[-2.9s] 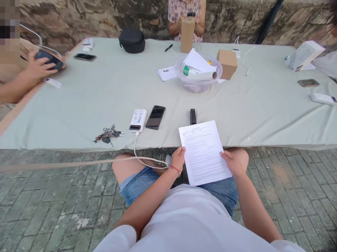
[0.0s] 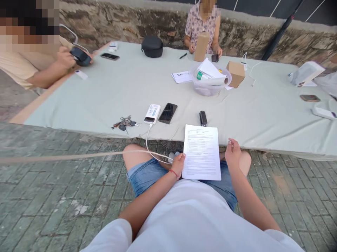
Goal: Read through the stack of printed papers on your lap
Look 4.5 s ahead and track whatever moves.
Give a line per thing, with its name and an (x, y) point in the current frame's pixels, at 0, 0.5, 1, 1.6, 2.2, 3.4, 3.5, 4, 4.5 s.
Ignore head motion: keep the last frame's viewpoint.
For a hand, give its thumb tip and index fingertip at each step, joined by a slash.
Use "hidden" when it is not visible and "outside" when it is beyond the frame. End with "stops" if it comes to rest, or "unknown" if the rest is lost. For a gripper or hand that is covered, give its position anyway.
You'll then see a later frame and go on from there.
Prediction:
stack of printed white papers: (202, 153) (202, 157) (204, 155) (208, 157) (206, 155) (206, 153) (205, 153) (200, 151) (201, 150)
left hand: (187, 154)/(188, 158) (189, 157)/(186, 157) (189, 160)/(189, 158) (190, 158)/(192, 159) (192, 162)/(190, 158) (190, 159)/(188, 157) (190, 158)/(188, 157) (192, 164)/(189, 158) (196, 163)/(193, 157)
right hand: (228, 143)/(228, 139) (214, 165)/(214, 161) (216, 165)/(219, 162) (223, 167)/(222, 163) (226, 165)/(226, 163) (224, 163)/(224, 161) (222, 162)/(223, 160) (215, 156)/(219, 153) (208, 153)/(207, 147)

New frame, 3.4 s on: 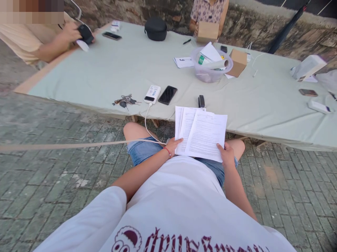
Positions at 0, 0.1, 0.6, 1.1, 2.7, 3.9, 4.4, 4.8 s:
stack of printed white papers: (201, 134) (200, 134) (196, 133) (197, 131) (219, 99) (203, 134) (206, 134) (206, 133)
left hand: (186, 139)/(184, 138) (185, 137)/(184, 137) (187, 142)/(185, 138) (191, 142)/(189, 138) (197, 113)/(197, 117) (192, 124)/(195, 126) stops
right hand: (217, 143)/(218, 143) (216, 142)/(216, 141) (209, 138)/(213, 137) (203, 133)/(203, 129) (215, 110)/(216, 106) (219, 131)/(218, 133) (222, 132)/(221, 134) (222, 130)/(221, 133)

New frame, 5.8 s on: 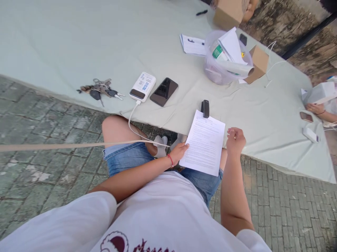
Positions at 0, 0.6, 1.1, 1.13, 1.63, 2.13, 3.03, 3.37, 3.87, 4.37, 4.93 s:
stack of printed white papers: (203, 143) (201, 147) (198, 151) (198, 151) (198, 151) (193, 150) (196, 148) (199, 148) (197, 150) (203, 152) (200, 150)
left hand: (193, 144)/(194, 146) (193, 146)/(194, 149) (191, 149)/(192, 153) (191, 149)/(192, 152) (188, 148)/(190, 152) (183, 147)/(185, 151) (177, 147)/(180, 149) (180, 154)/(181, 155) (176, 151)/(180, 153) (176, 151)/(179, 152) (178, 154)/(178, 152)
right hand: (232, 130)/(229, 129) (199, 103)/(196, 99) (198, 107)/(195, 101) (198, 107)/(195, 101) (196, 107)/(194, 103) (202, 96)/(203, 94) (207, 156)/(208, 152) (211, 157)/(211, 152) (207, 159)/(206, 155) (220, 161)/(220, 157) (215, 159)/(215, 155)

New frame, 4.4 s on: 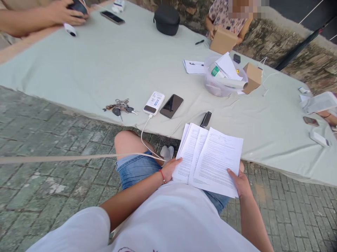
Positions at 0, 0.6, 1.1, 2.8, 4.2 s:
stack of printed white papers: (210, 160) (206, 157) (204, 154) (201, 156) (220, 127)
left hand: (185, 159)/(187, 160) (186, 161)/(186, 160) (183, 154)/(183, 153) (190, 169)/(189, 161) (208, 133)/(203, 122)
right hand: (228, 168)/(227, 164) (222, 166)/(222, 162) (215, 163)/(214, 158) (214, 155)/(211, 156) (230, 134)/(229, 123)

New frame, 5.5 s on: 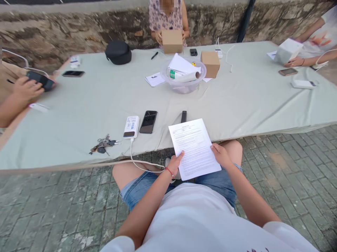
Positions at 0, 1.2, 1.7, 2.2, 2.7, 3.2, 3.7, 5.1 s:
small black stapler: (184, 117) (184, 117) (183, 122) (185, 118) (186, 115) (188, 111) stops
left hand: (186, 151)/(187, 152) (181, 149)/(179, 156) (181, 150)/(179, 156) unknown
right hand: (211, 146)/(208, 149) (214, 146)/(213, 151) (179, 113)/(182, 108) (178, 115)/(179, 111) (179, 115)/(178, 112) (208, 113)/(206, 114) (209, 151)/(207, 151) (213, 153)/(211, 154)

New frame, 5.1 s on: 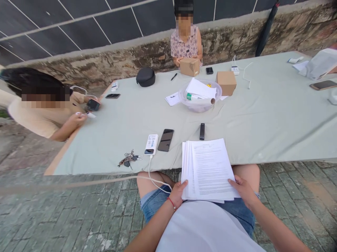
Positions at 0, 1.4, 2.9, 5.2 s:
stack of printed white papers: (208, 170) (206, 171) (201, 168) (203, 169)
left hand: (189, 180)/(191, 181) (191, 182)/(192, 182) (177, 173)/(178, 174) (186, 175)/(181, 173)
right hand: (228, 178)/(226, 177) (220, 174)/(219, 174) (219, 169)/(218, 165) (223, 164)/(213, 169)

